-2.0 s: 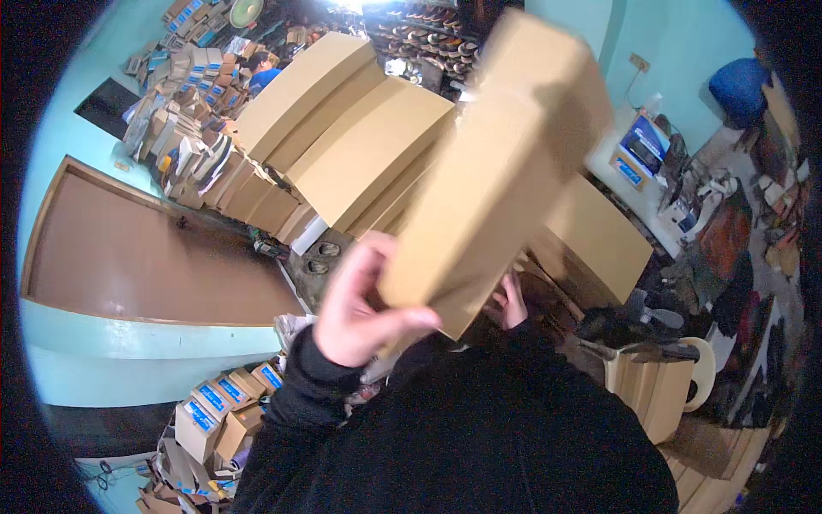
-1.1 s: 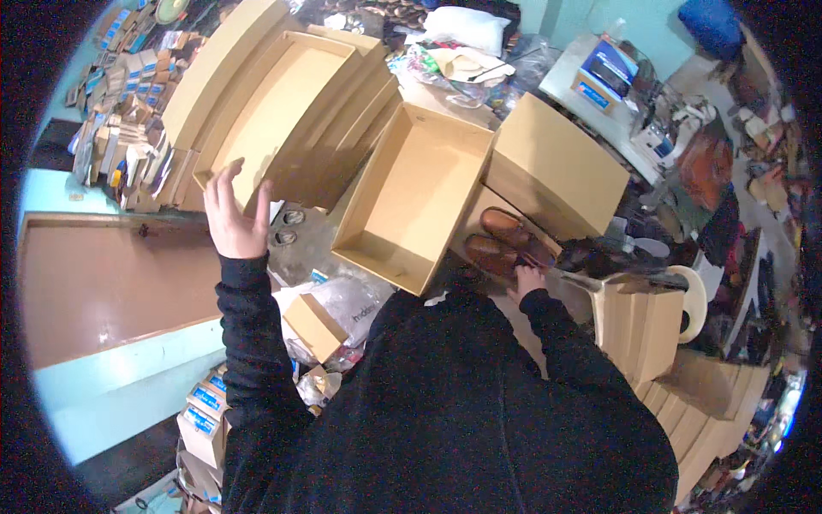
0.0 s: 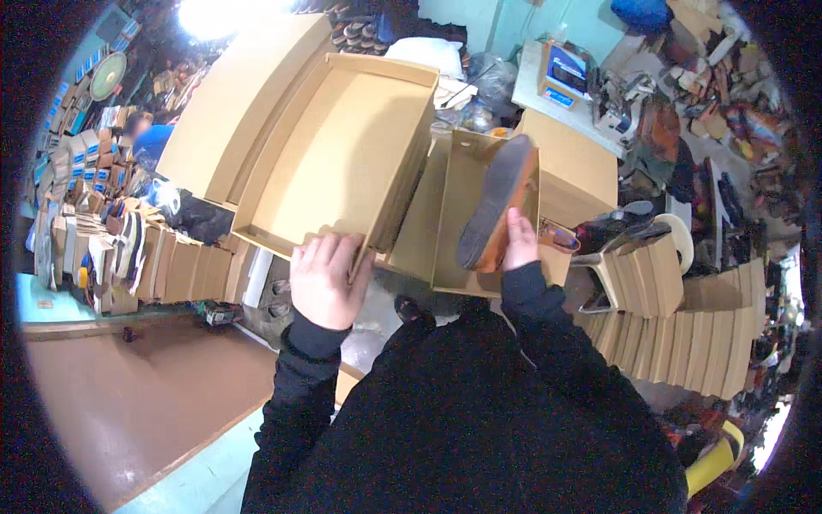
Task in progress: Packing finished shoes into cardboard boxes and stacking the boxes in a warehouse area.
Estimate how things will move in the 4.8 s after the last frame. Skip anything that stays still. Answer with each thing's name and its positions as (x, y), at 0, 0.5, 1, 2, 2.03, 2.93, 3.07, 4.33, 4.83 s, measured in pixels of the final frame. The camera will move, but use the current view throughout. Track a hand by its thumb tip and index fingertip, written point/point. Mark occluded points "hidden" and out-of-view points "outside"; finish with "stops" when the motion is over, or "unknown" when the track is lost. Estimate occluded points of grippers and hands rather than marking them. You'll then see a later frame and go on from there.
cardboard shoebox lid: (340, 161) (339, 154) (344, 150) (353, 142) (352, 141) (497, 186) (481, 211) (463, 216) (455, 218)
brown leather loafer: (498, 206) (452, 202) (448, 206) (448, 206) (448, 206) (448, 206) (448, 206) hidden hidden
brown leather loafer: (557, 236) (557, 236) (557, 236) (555, 210) (541, 210) hidden hidden hidden hidden
left hand: (367, 255)/(359, 241) (365, 254)/(361, 239) (344, 254)/(336, 254) (348, 247)/(339, 237) (348, 246)/(340, 237) (454, 250)/(450, 240) (439, 240)/(431, 239) (430, 281)/(408, 278) (468, 287)/(448, 276)
right hand: (513, 212)/(505, 214) (445, 212)/(445, 216) (569, 203)/(565, 206) (576, 219)/(582, 190) (558, 221)/(562, 191) (545, 181)/(526, 166) (549, 182)/(518, 184) (500, 155)/(507, 140) (501, 201)/(507, 186)

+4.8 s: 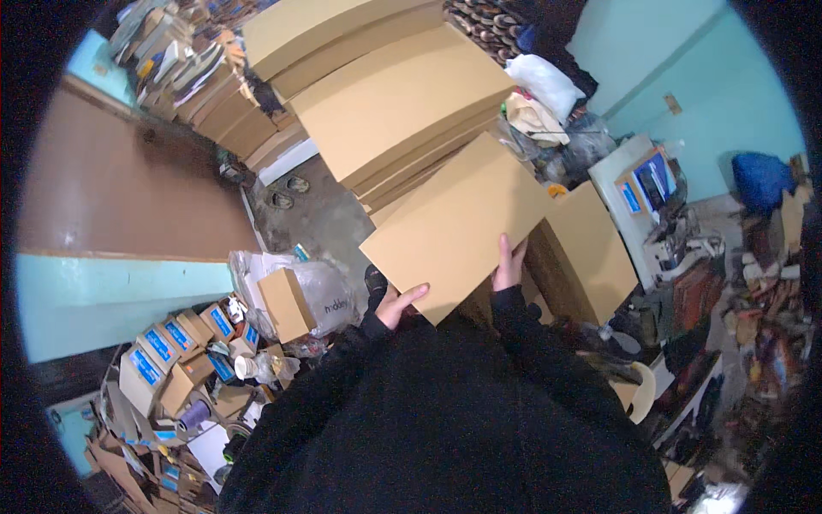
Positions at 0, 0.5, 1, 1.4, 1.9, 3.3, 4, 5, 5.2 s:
cardboard shoebox base: hidden hidden (482, 267) (563, 261) (389, 200) (312, 124) stops
cardboard shoebox lid: (456, 225) (455, 225) (480, 254) (563, 246) (502, 135) (404, 70) (387, 94) stops
left hand: (421, 287)/(416, 268) (414, 279)/(404, 263) (431, 325)/(412, 281) (470, 309)/(447, 232) (234, 48)/(246, 42) (278, 47)/(305, 48) (321, 76)/(338, 83) (320, 105)/(329, 102) (319, 109)/(329, 99)
right hand: (504, 239)/(522, 232) (532, 209)/(528, 209) (563, 264)/(544, 249) (661, 289)/(647, 254) (639, 130)/(614, 101) (499, 182)/(520, 169) (430, 267)/(439, 250) (334, 193)/(338, 194) (308, 158)/(332, 150)

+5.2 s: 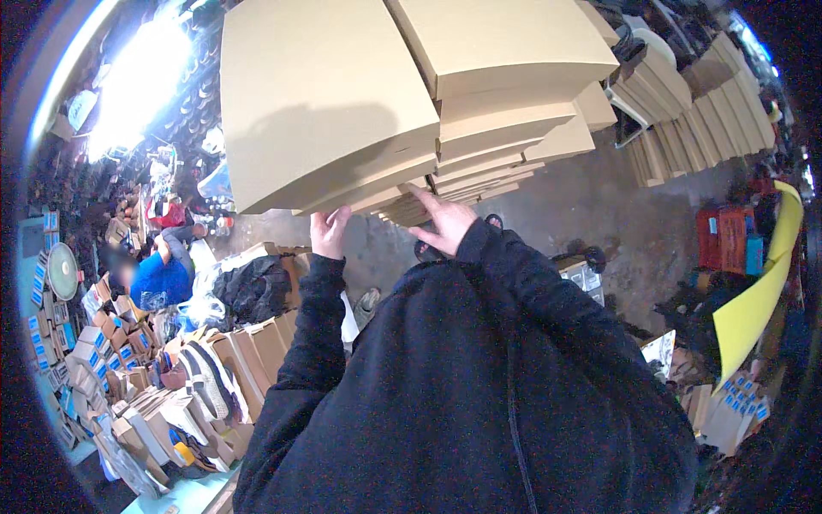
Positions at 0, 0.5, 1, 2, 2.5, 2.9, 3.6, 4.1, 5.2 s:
left hand: (345, 208)/(333, 195) (364, 196)/(339, 184) (363, 197)/(340, 186) (361, 206)/(335, 195) (355, 203)/(332, 194) (350, 201)/(327, 191) (350, 203)/(331, 196) (376, 220)/(370, 226) (394, 227)/(389, 221)
right hand: (419, 225)/(419, 193) (411, 215)/(412, 176) (413, 216)/(408, 179) (427, 205)/(424, 195) (429, 182)/(424, 195) (425, 180)/(419, 195) (439, 200)/(442, 206) (473, 188)/(475, 184) (491, 145)/(497, 134)

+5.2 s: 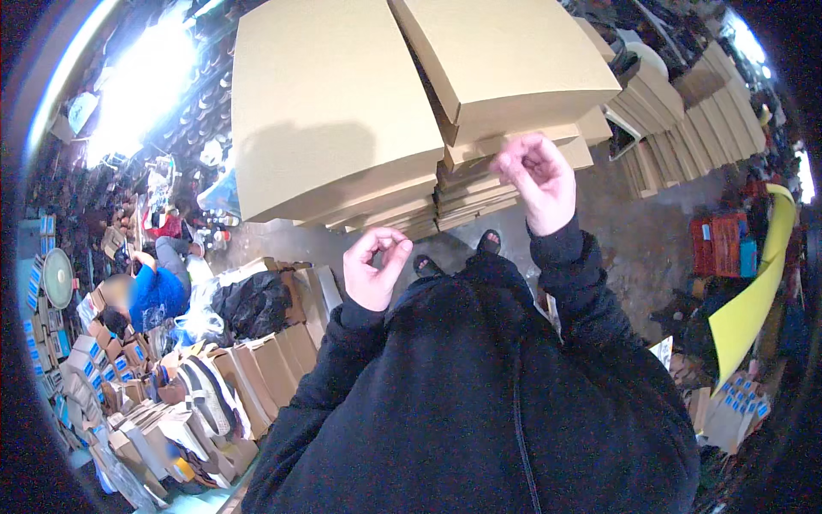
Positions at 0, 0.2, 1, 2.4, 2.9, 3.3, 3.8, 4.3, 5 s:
cardboard shoebox lid: (578, 154) (578, 154) (578, 154) (491, 122) (535, 91) (514, 102) (505, 123) (500, 130) (493, 144)
cardboard shoebox lid: hidden hidden (606, 34) (606, 34) (606, 34) (606, 34) (606, 34) (606, 34) (551, 36)
left hand: (406, 242)/(401, 237) (397, 228)/(387, 232) (480, 271)/(487, 253) (550, 188)/(554, 178) (570, 164)/(576, 126) (557, 174)/(541, 130) (571, 177)/(560, 141) (547, 156)/(524, 144) (528, 215)/(501, 229)
right hand: (503, 164)/(508, 153) (504, 170)/(503, 151) (538, 296)/(541, 291) (618, 245)/(618, 244) (632, 197)/(630, 195) (647, 198)/(645, 197) (637, 181)/(635, 177) (585, 131)/(575, 125) (568, 45)/(564, 59)

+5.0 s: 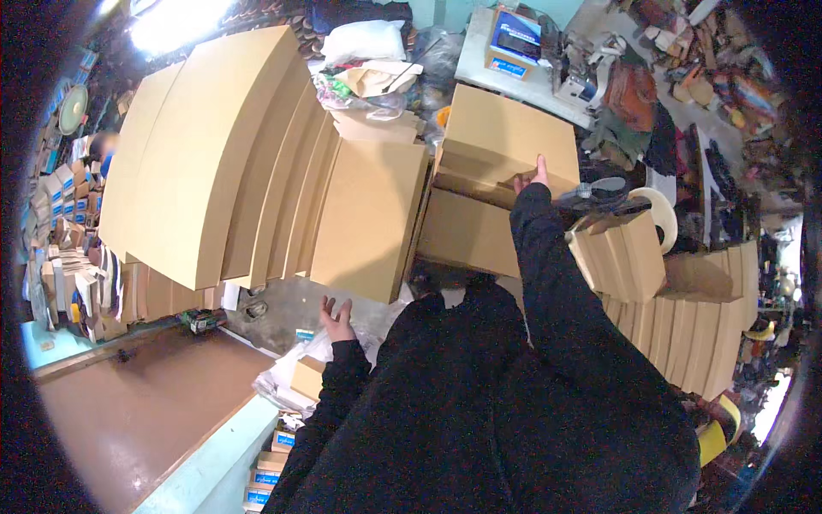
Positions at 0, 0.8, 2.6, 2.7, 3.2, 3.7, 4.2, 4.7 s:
cardboard shoebox lid: (369, 218) (374, 211) (513, 246) (514, 246) (518, 250) (527, 251) (522, 253) (582, 141)
shoebox with brown shoes: hidden hidden (382, 226) (385, 233) (396, 234) (400, 235) (390, 238) (386, 241)
left hand: (347, 300)/(325, 294) (366, 276)/(352, 281) (379, 280)/(368, 275) (382, 289)/(370, 282) (346, 290)/(370, 272) (347, 288)/(367, 267) (335, 293)/(355, 271) (364, 298)/(362, 291)
right hand: (544, 155)/(534, 168) (415, 191)/(436, 182) (498, 189)/(476, 184) (515, 209)/(492, 203) (515, 211)/(489, 206) (522, 211)/(499, 206) (523, 215)/(498, 207) (643, 171)/(619, 146)

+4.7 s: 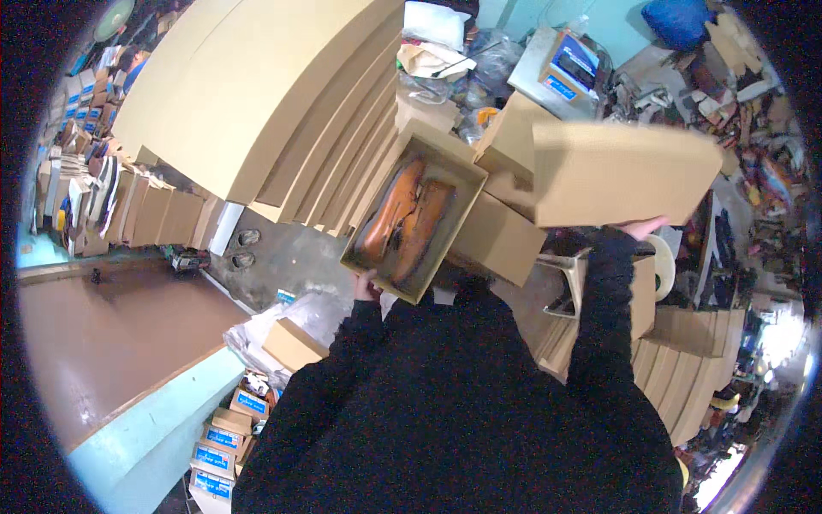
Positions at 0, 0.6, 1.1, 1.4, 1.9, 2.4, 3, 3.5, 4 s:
cardboard shoebox lid: (620, 175) (565, 150) stops
shoebox with brown shoes: (411, 216) (398, 241) (395, 285) (381, 289) (339, 336) (343, 330) (420, 316) (520, 185) (237, 7)
left hand: (368, 269)/(367, 262) (361, 309)/(359, 301) (383, 359)/(380, 351) (362, 367)/(361, 359) (320, 397)/(321, 386) (317, 393)/(316, 383) (345, 366)/(355, 349) (435, 485)/(268, 249) unknown
right hand: (669, 217)/(652, 189) (548, 185)/(549, 171) (525, 196)/(528, 185) (462, 215)/(459, 225) (452, 201)/(456, 205) (439, 233)/(445, 231) (508, 250)/(480, 246) (658, 114)/(609, 87) unknown

